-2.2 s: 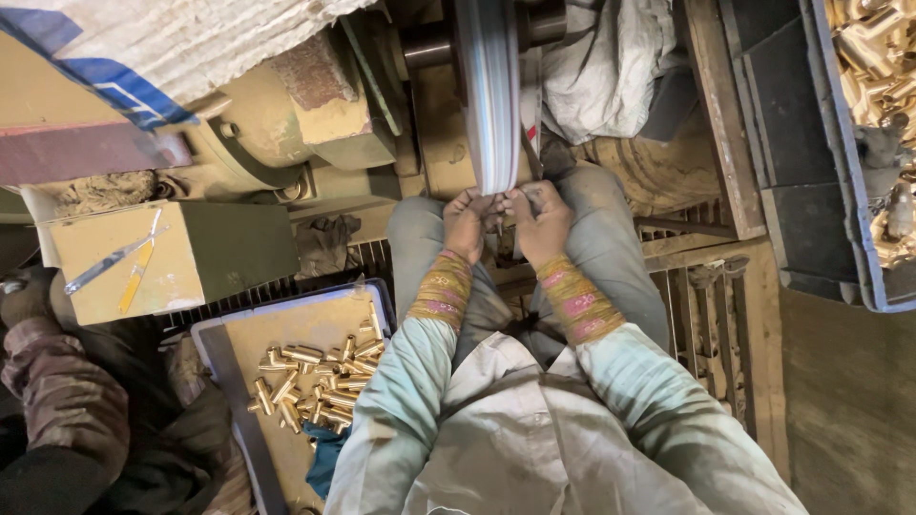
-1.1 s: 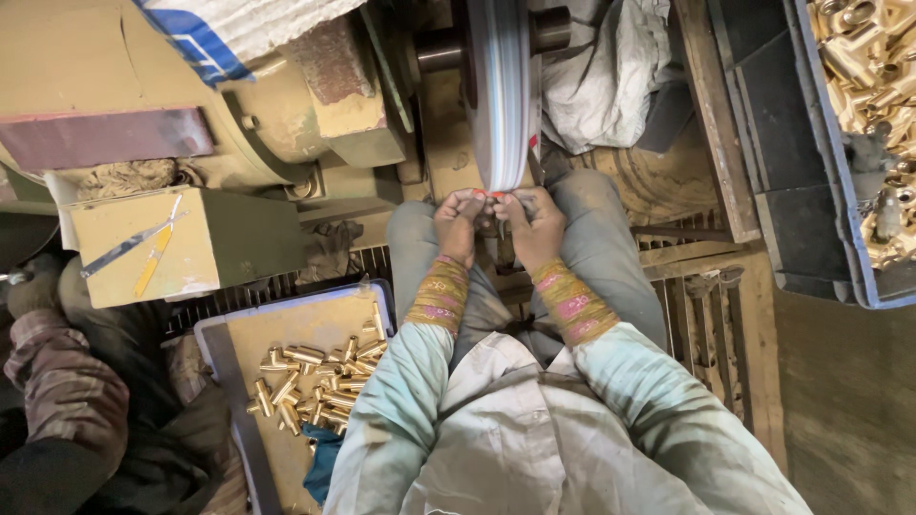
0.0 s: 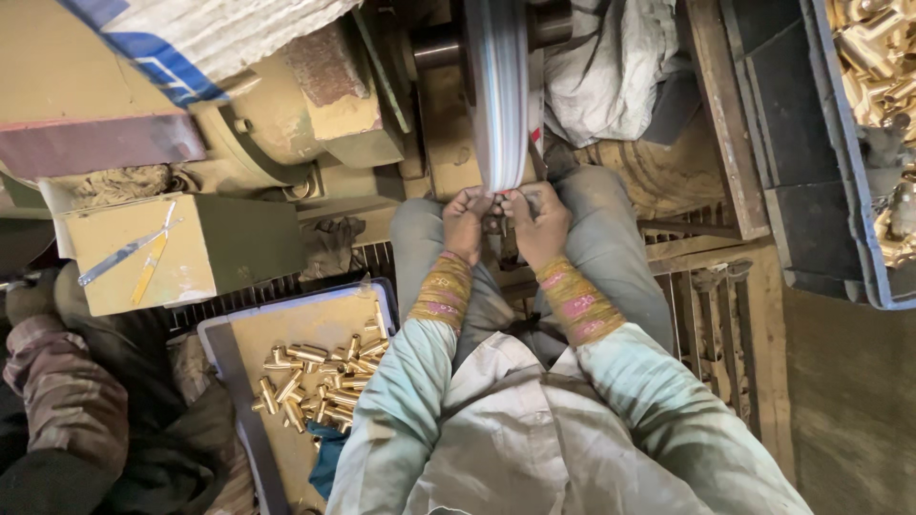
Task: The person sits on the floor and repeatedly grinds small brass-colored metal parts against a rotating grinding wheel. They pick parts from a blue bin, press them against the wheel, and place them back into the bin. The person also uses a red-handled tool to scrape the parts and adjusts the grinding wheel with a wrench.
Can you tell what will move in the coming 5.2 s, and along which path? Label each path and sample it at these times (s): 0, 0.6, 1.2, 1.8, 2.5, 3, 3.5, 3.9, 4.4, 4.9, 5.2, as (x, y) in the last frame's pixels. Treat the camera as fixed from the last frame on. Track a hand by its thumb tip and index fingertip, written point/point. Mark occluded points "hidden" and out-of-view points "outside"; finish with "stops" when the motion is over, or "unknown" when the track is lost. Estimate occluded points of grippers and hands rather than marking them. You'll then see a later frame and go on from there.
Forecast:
red-handled blade: (499, 196) (497, 195) (565, 201) stops
left hand: (489, 195)/(490, 193) (477, 199)/(481, 196) (496, 201)/(505, 191) (497, 197)/(502, 189) (499, 196)/(506, 189) (505, 198)/(511, 190) (498, 198)/(503, 187) (491, 197)/(495, 191) (500, 200)/(508, 193) (490, 198)/(495, 191) (489, 196)/(494, 192)
right hand: (515, 194)/(516, 195) (511, 199)/(513, 197) (573, 201)/(575, 201) stops

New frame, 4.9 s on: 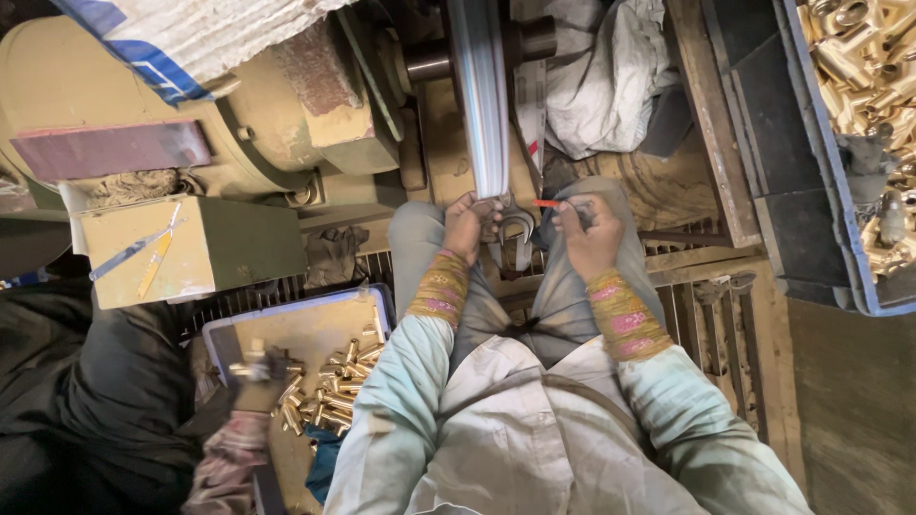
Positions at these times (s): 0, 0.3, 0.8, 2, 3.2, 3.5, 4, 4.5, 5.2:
red-handled blade: (560, 206) (559, 205) (556, 207) (559, 206) (491, 207) (481, 196) (482, 200) stops
left hand: (490, 204)/(494, 197) (488, 202)/(493, 198) (511, 211)/(518, 200) (502, 210)/(509, 199) (465, 215)/(468, 215) (460, 201)/(463, 203) (463, 199)/(465, 200) (456, 201)/(458, 204) (456, 201)/(458, 202)
right hand: (563, 205)/(565, 203) (563, 205)/(566, 203) (562, 207)/(565, 205) (564, 205)/(566, 205) (506, 207)/(501, 207) (496, 197)/(491, 197) (497, 195)/(495, 191) (488, 198)/(485, 198) (489, 198)/(486, 195)

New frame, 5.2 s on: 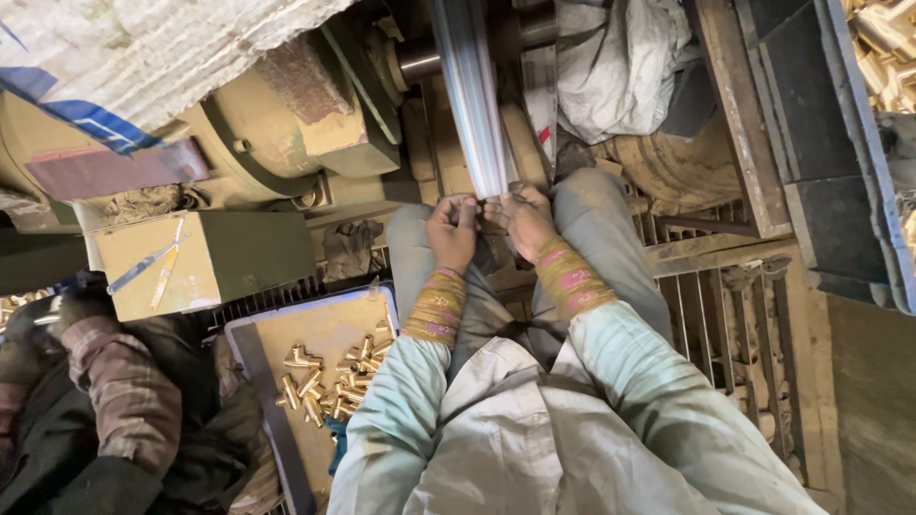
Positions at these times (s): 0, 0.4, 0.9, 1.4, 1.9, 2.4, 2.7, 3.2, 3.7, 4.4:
red-handled blade: (491, 200) (491, 201) (497, 197) (499, 194) (514, 192) (519, 191) (518, 192) (542, 194) (578, 205) (583, 199)
left hand: (470, 201)/(472, 202) (471, 202)/(472, 203) (476, 204)/(478, 204) (475, 200)/(477, 205) (486, 201)/(492, 207) (491, 196)/(496, 200) (492, 197)/(497, 201) (511, 216)/(512, 211) (517, 209)/(525, 196) (511, 204)/(517, 195)
right hand: (505, 195)/(502, 193) (505, 196)/(502, 192) (512, 192)/(511, 191) (511, 194)/(510, 192) (525, 192)/(522, 194) (527, 190)/(527, 190) (528, 189)/(527, 190) (556, 191)/(555, 191) (592, 202)/(593, 205) (598, 197)/(600, 200)

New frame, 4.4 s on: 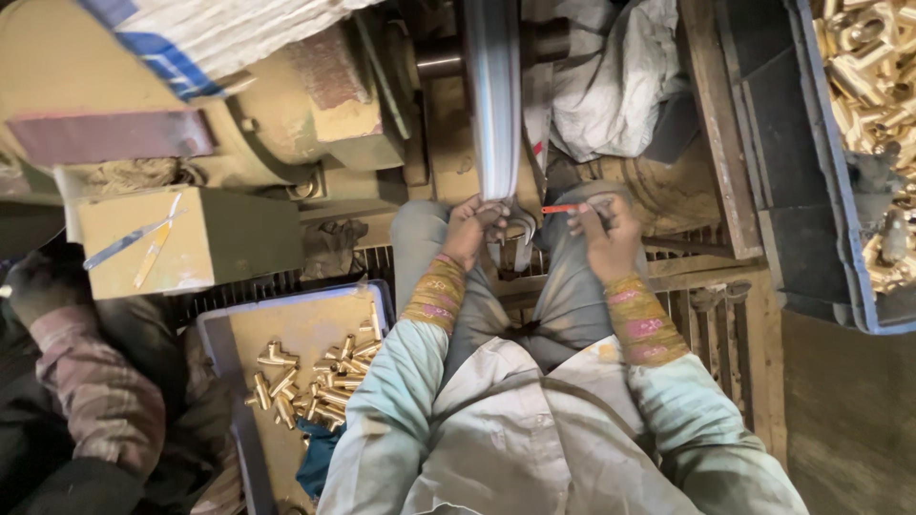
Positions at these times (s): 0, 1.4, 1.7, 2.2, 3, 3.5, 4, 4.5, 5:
red-handled blade: (570, 209) (124, 241) (139, 227) (126, 228) (114, 215) stops
yellow-handled blade: (157, 242) (157, 242) (157, 242) (157, 242) (157, 242) (145, 230) (133, 236) (456, 265) (472, 247)
blue-handled blade: (126, 242) (126, 242) (126, 242) (126, 242) (113, 234) (137, 247) (135, 249) (461, 273) (481, 258)
left hand: (497, 210)/(503, 202) (118, 260)/(99, 256) (135, 254)/(118, 251) (116, 250)/(105, 253) (108, 249)/(92, 239) (136, 263)/(123, 255) (160, 280)/(139, 262) (472, 292)/(469, 294) (400, 261)/(394, 258)
right hand: (584, 207)/(586, 210) (521, 252)/(517, 246) (518, 250)/(516, 244) (517, 248)/(513, 241) (515, 246)/(513, 240) (513, 247)/(510, 241) (511, 251)/(509, 246) (483, 311)/(475, 291) (490, 270)/(488, 269)

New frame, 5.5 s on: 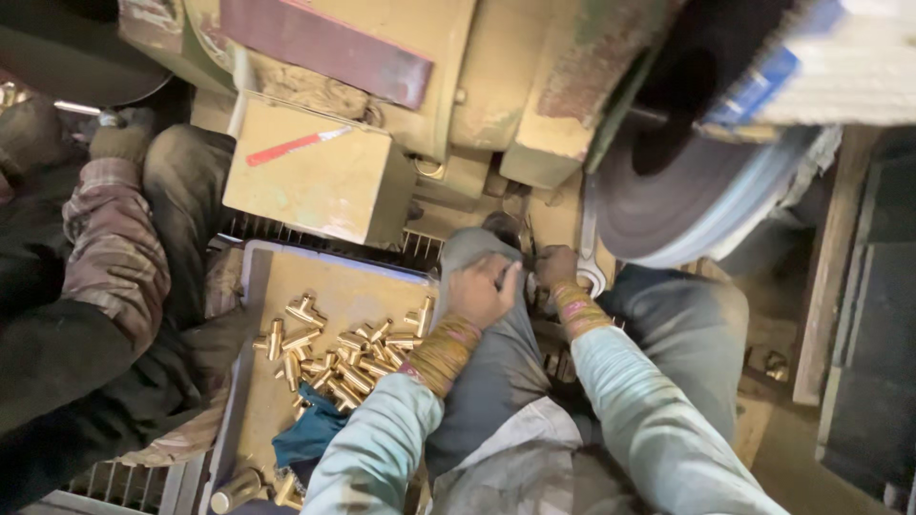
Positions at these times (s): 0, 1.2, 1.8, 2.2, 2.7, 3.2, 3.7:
small dark abrasive piece: hidden hidden (671, 334) (677, 334) (684, 333) (693, 342) (693, 345)
left hand: (517, 266)/(509, 268) (526, 250)/(510, 259) (350, 239)/(291, 223) (338, 229)/(290, 212) (563, 374)/(548, 393) outside outside
right hand: (538, 258)/(536, 258) (572, 312)/(576, 310) (653, 323)/(657, 317) (657, 321)/(661, 316) (664, 323)/(668, 318) (673, 326)/(677, 324) (670, 335)/(675, 332)

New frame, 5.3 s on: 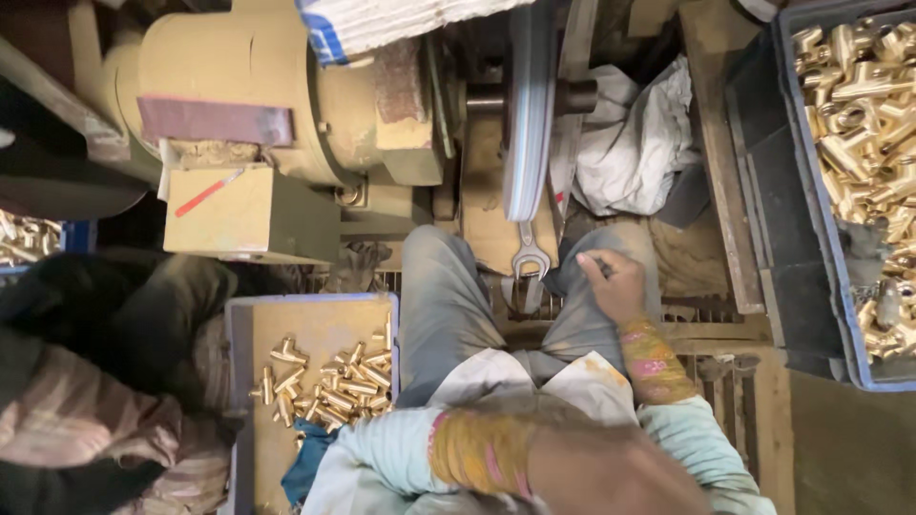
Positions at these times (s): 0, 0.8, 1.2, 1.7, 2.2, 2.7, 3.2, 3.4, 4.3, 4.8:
small dark abrasive piece: (603, 267) (605, 269) (542, 260) hidden hidden hidden hidden hidden hidden hidden
left hand: outside (449, 281)/(432, 294) (469, 258)/(455, 264) (475, 248)/(457, 260) (466, 245)/(460, 245) (497, 246)/(494, 246) (518, 237)/(526, 229) (515, 233)/(523, 222) (503, 233)/(506, 231) (517, 238)/(523, 233)
right hand: (579, 257)/(583, 256) (578, 257)/(581, 266) (525, 261)/(524, 259) (505, 240)/(497, 231) (514, 230)/(507, 236) (561, 240)/(563, 233) (581, 245)/(582, 235) stops

